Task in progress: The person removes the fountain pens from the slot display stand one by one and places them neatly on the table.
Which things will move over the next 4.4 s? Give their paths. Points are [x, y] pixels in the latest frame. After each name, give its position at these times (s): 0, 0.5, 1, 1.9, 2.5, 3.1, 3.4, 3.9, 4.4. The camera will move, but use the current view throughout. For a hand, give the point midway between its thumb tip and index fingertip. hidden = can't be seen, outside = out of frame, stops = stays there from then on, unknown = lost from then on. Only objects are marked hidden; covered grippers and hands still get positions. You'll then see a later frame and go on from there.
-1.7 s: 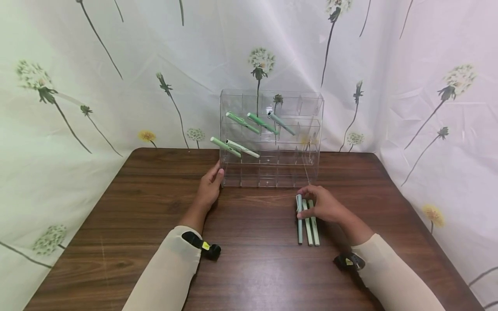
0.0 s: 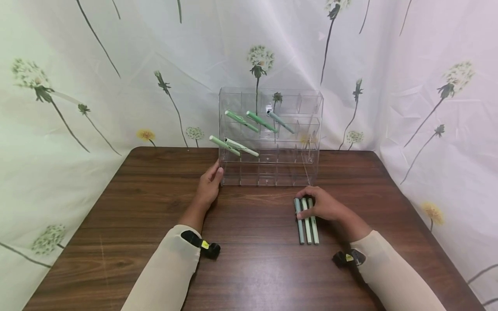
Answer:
right hand: [286, 206] [285, 205] [286, 200] [274, 183] [259, 153] [251, 141] [241, 142] [231, 145] [227, 145]

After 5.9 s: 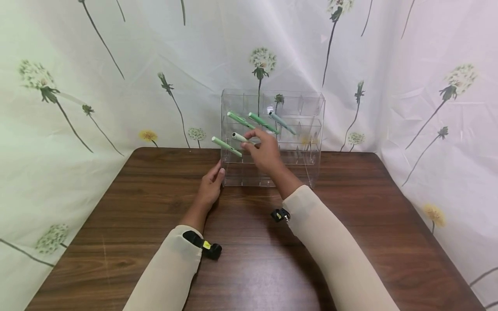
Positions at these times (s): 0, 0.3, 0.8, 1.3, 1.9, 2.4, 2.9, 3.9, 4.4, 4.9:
pale mint-white fountain pen: [248, 142] [245, 142] [242, 148] [250, 164] [262, 172] [276, 176] [284, 183] [293, 204] [294, 209] [295, 212]
right hand: [232, 142] [230, 142] [228, 148] [234, 145] [247, 153] [262, 158] [272, 165] [279, 186] [281, 192] [281, 196]

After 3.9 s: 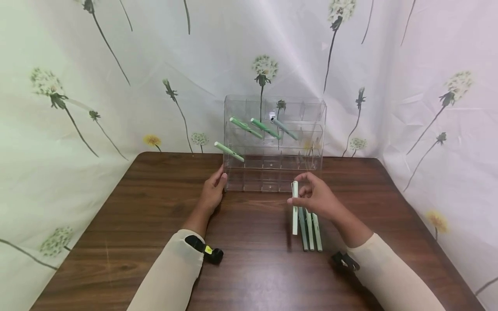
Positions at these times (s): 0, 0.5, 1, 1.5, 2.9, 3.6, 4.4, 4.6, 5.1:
pale mint-white fountain pen: [295, 208] [296, 213] [297, 217] [296, 220] [296, 221] [299, 223] stops
right hand: [281, 191] [282, 197] [282, 201] [282, 205] [279, 206] stops

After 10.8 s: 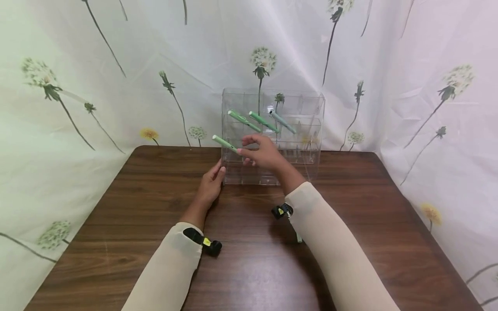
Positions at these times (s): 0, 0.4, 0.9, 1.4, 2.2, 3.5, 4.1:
light green fountain pen: [227, 145] [227, 145] [228, 145] [228, 145] [230, 137] [241, 158] [258, 175]
right hand: [228, 146] [223, 144] [217, 144] [215, 146] [217, 136] [229, 140] [245, 156]

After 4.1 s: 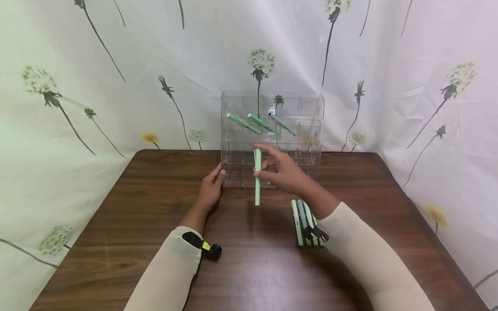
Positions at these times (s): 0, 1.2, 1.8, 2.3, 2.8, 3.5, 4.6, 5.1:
light green fountain pen: [258, 177] [288, 202] [292, 208] [290, 215] [291, 217] [290, 221] stops
right hand: [244, 159] [275, 187] [280, 195] [278, 203] [279, 204] [277, 208] [276, 212] [276, 208]

